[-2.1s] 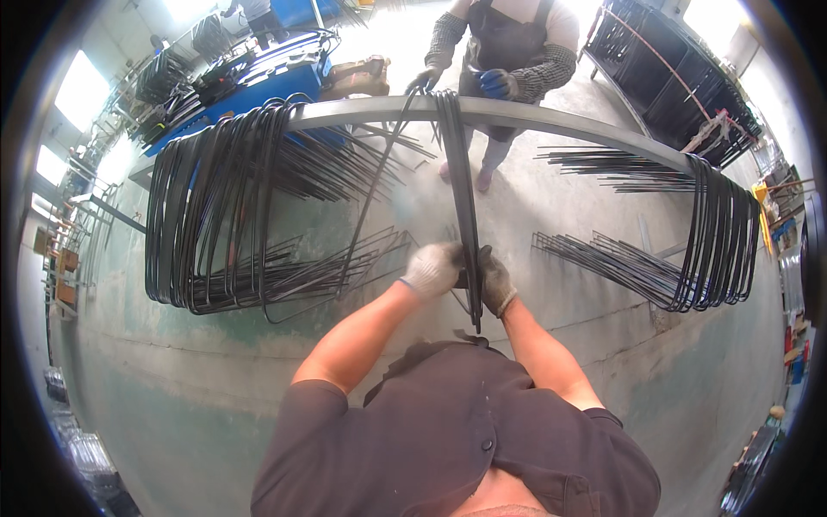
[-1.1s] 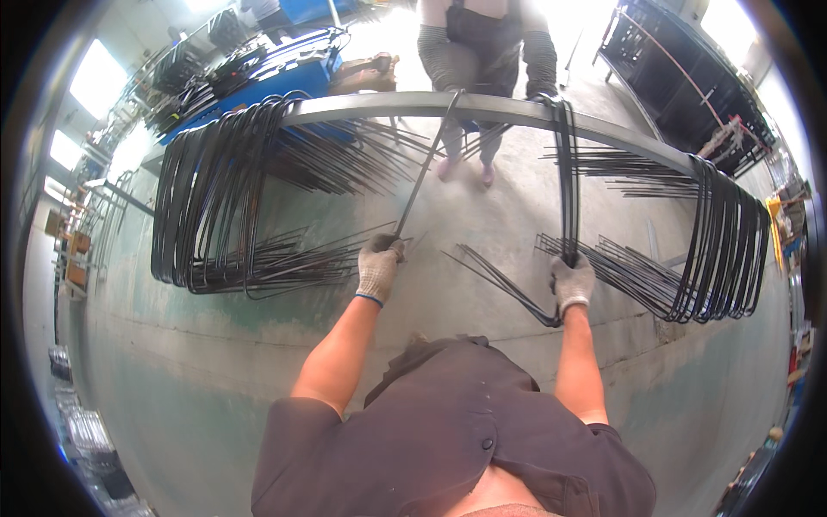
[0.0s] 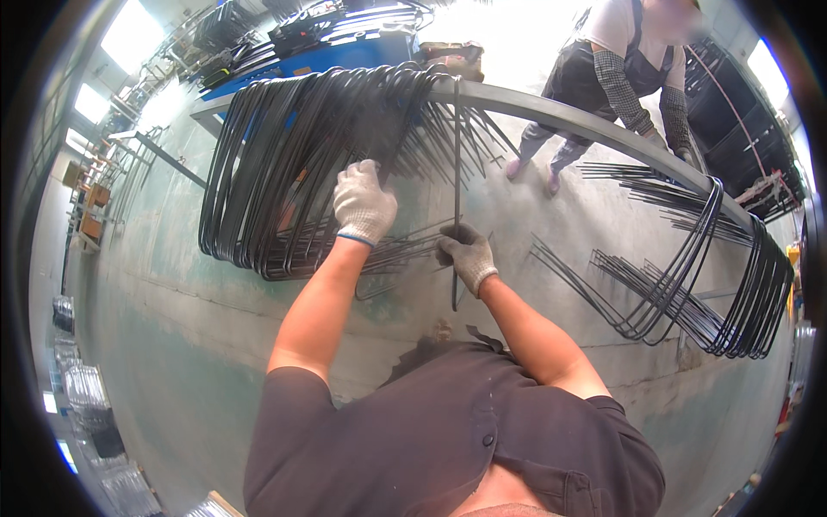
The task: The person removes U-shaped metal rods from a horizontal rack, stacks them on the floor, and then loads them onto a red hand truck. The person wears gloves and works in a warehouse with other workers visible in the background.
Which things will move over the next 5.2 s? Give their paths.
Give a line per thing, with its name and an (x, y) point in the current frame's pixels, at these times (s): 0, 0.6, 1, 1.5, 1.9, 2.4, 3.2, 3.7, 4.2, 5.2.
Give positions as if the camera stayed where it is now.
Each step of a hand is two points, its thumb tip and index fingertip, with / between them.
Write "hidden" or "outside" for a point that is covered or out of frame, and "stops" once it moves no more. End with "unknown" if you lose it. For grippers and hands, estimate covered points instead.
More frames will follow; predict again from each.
bundle of black U-shaped rods: (457, 194) (519, 206) (630, 239) (642, 241) (650, 237) (622, 232) (622, 232) (622, 232) hidden hidden
bundle of black U-shaped rods: hidden hidden hidden (435, 166) (455, 176) (557, 207) (572, 214) (574, 211) (599, 221) (597, 215)
left hand: (387, 187)/(370, 166) (457, 190)/(456, 174) (386, 177)/(358, 157) (429, 179)/(412, 147) (452, 186)/(437, 167) (478, 174)/(478, 155) (382, 147)/(364, 117) (400, 142)/(401, 141) (377, 137)/(377, 140) (409, 164)/(398, 142)
right hand: (443, 236)/(440, 231) (513, 217)/(504, 210) (614, 254)/(618, 246) (626, 257)/(629, 255) (620, 248)/(646, 245) (514, 239)/(518, 233) (541, 241)/(546, 238) (544, 242)/(549, 237) (570, 247)/(575, 243) (569, 269)/(574, 268)

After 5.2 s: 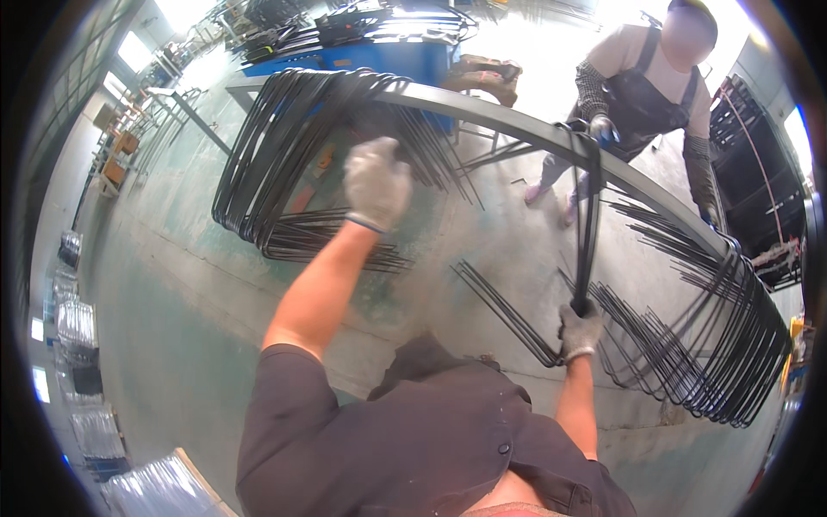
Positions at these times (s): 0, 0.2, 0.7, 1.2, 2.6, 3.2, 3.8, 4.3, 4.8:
bundle of black U-shaped rods: (585, 252) (617, 259) (566, 252) (566, 252) hidden hidden hidden hidden hidden
bundle of black U-shaped rods: hidden hidden (338, 165) (354, 181) (593, 243) (635, 281) hidden hidden hidden
bundle of black U-shaped rods: hidden hidden hidden hidden (351, 173) (317, 152) (357, 186) (334, 211) (334, 211)
left hand: (415, 174)/(406, 153) (314, 171)/(301, 154) (357, 185)/(345, 164) (365, 163)/(352, 153) (359, 176)/(354, 160) (337, 155)/(328, 145) (289, 176)/(277, 157) (296, 184)/(287, 164) (290, 189)/(289, 174)
right hand: (560, 301)/(565, 301) (597, 322)/(603, 321) (411, 204)/(419, 199) (370, 156)/(373, 157) (593, 219)/(594, 228) (387, 188)/(411, 177) (499, 190)/(503, 196) (378, 157)/(386, 158) (324, 138)/(331, 144)

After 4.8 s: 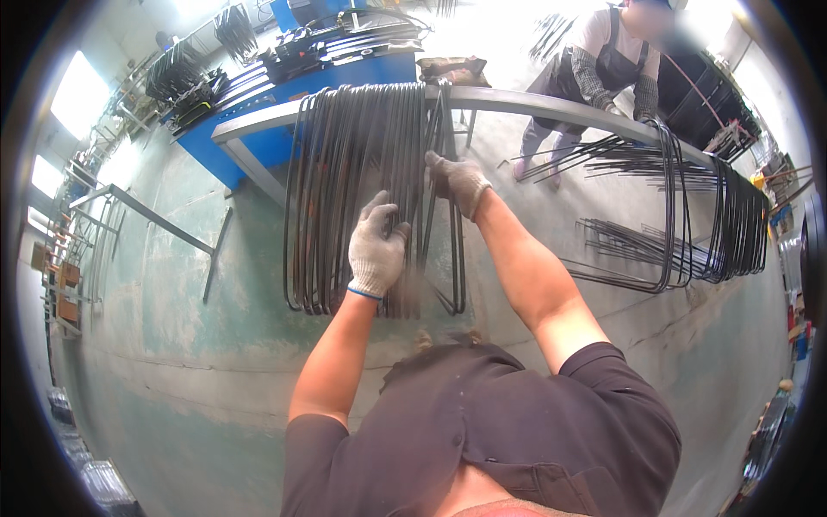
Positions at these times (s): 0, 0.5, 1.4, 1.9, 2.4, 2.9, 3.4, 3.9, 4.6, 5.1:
bundle of black U-shaped rods: (450, 194) (476, 199) (641, 168) (641, 168) (641, 168) hidden hidden hidden hidden hidden
bundle of black U-shaped rods: hidden hidden hidden (411, 192) (584, 178) (598, 179) (598, 179) hidden hidden hidden
bundle of black U-shaped rods: hidden hidden hidden hidden hidden (375, 189) (542, 192) (542, 177) stops
bundle of black U-shaped rods: hidden hidden hidden hidden hidden hidden hidden hidden (346, 183) (502, 187)
left hand: (402, 228)/(392, 210) (407, 227)/(398, 209) (311, 217)/(293, 210) (315, 216)/(292, 211) (317, 216)/(294, 213) (317, 215)/(295, 213) (313, 217)/(293, 217) (320, 216)/(294, 216) (323, 213)/(307, 215) (313, 222)/(300, 225)
right hand: (421, 158)/(421, 165) (426, 166)/(428, 170) (548, 167)/(570, 158) (394, 167)/(410, 168) (562, 171)/(586, 158) (361, 140)/(370, 144) (525, 148)/(539, 139) (386, 164)/(394, 163) (333, 157)/(338, 163) (490, 152)/(496, 160)

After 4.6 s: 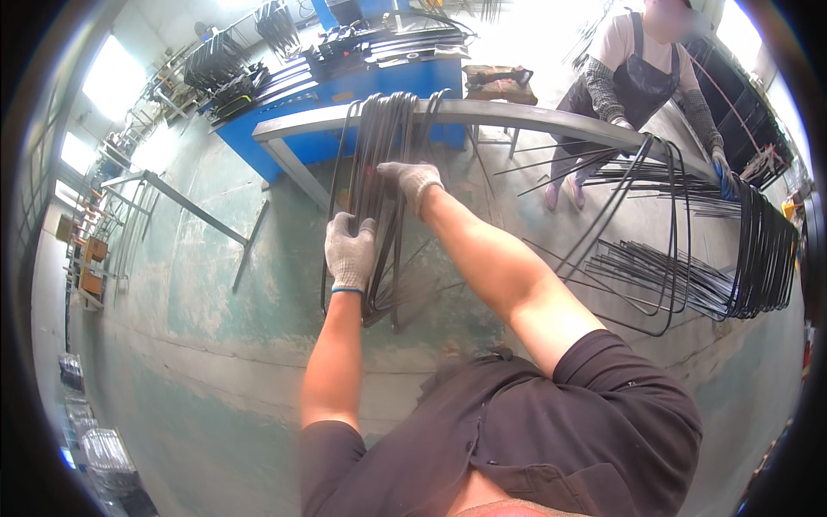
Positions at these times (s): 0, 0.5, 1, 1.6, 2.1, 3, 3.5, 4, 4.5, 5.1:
bundle of black U-shaped rods: (398, 200) (557, 221) (685, 226) (685, 226) (685, 226) (685, 226) (685, 226) (685, 226) (685, 226) hidden
bundle of black U-shaped rods: hidden hidden (383, 197) (402, 205) (437, 208) (511, 211) (548, 216) (566, 223) (589, 225) (698, 244)
bundle of black U-shaped rods: hidden hidden (347, 206) (348, 204) (335, 183) (474, 198) (425, 172) (423, 194) (380, 224) (362, 197)
left hand: (367, 222)/(351, 223) (357, 230)/(343, 232) (375, 232)/(359, 234) (367, 232)/(362, 226) (352, 186)/(328, 185) (499, 208)/(496, 202) (403, 135)/(412, 136) (394, 119)/(405, 124) (395, 187)/(395, 194) (373, 222)/(371, 222)
right hand: (381, 166)/(386, 172) (540, 173)/(546, 181) (460, 181)/(481, 175) (382, 164)/(384, 167) (417, 167)/(419, 171) (494, 176)/(496, 182) (548, 166)/(549, 174) (552, 197)/(558, 202) (590, 178)/(596, 185) (689, 257)/(695, 254)

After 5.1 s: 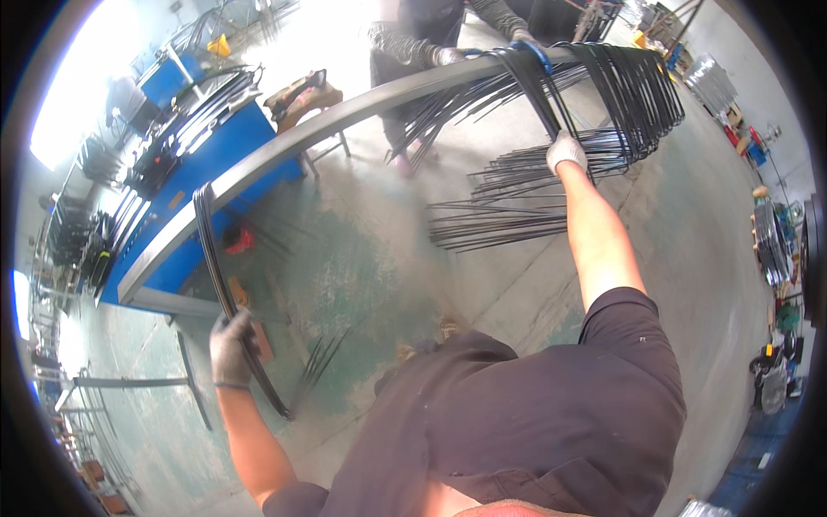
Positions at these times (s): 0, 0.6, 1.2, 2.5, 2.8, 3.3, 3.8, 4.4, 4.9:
bundle of black U-shaped rods: (558, 129) (538, 134) (538, 134) hidden hidden hidden hidden hidden hidden
bundle of black U-shaped rods: (226, 300) (235, 303) (196, 328) (71, 405) (70, 362) (84, 278) (102, 225) (125, 175) (187, 121)
left hand: (248, 315)/(248, 315) (305, 366)/(298, 368) (285, 416)/(273, 411) (123, 424)/(122, 426) (111, 380)/(108, 380) (121, 340)/(123, 342) (128, 289)/(129, 290) (144, 247)/(145, 245) (179, 206)/(180, 204)
right hand: (558, 145)/(562, 138) (326, 301)/(328, 272) (142, 292)/(155, 309) (47, 340)/(41, 330) (44, 304)/(42, 295) (64, 257)/(66, 255) (76, 215)/(80, 219) (100, 165)/(102, 170) (171, 98)/(170, 104)

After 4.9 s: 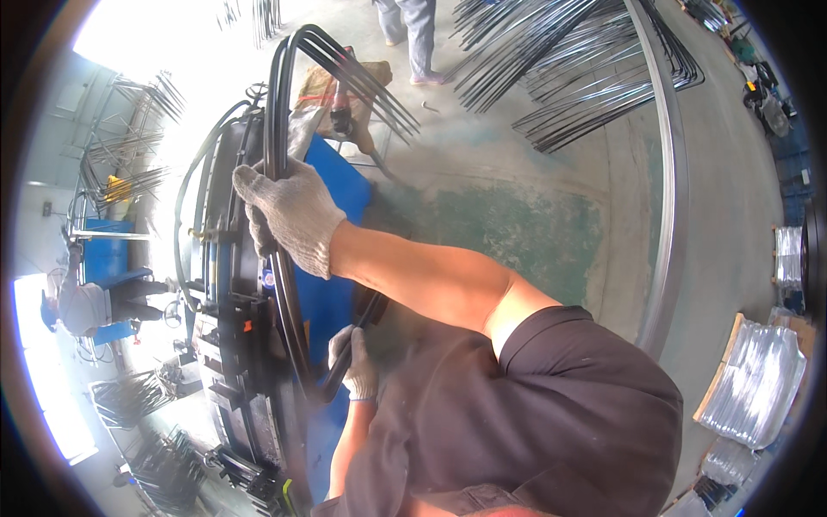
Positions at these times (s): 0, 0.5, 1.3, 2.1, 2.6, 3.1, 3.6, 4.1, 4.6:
bundle of black U-shaped rods: (275, 207) (290, 96) outside outside outside outside outside outside outside
left hand: (357, 331)/(353, 329) (368, 222)/(363, 219) (398, 71)/(396, 65) outside outside outside outside outside outside
right hand: (236, 173)/(240, 191) (276, 46)/(279, 59) outside outside outside outside outside outside outside

